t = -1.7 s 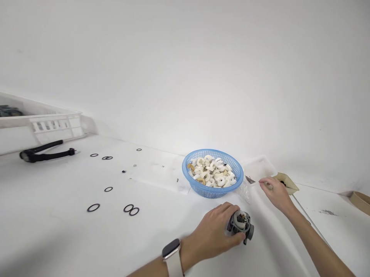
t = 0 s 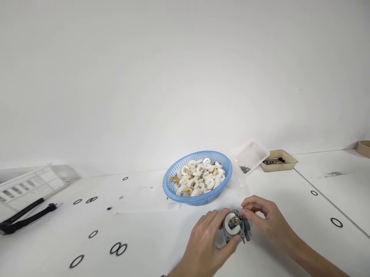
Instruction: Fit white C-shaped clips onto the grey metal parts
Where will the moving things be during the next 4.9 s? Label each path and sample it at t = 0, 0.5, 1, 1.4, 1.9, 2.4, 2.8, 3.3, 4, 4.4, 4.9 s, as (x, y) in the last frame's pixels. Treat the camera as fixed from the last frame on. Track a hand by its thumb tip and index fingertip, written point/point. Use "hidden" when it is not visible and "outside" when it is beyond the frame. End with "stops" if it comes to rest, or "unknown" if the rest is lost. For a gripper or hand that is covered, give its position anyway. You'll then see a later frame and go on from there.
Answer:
left hand: (234, 233)/(233, 214) (235, 226)/(235, 215) stops
right hand: (241, 208)/(241, 209) (236, 206)/(238, 205) (235, 204)/(237, 205) (235, 205)/(237, 206) (235, 205)/(238, 206) (235, 204)/(234, 208) (239, 203)/(237, 213) (242, 207)/(236, 206) (242, 224)/(233, 214) (241, 223)/(233, 213) (239, 241)/(227, 212)

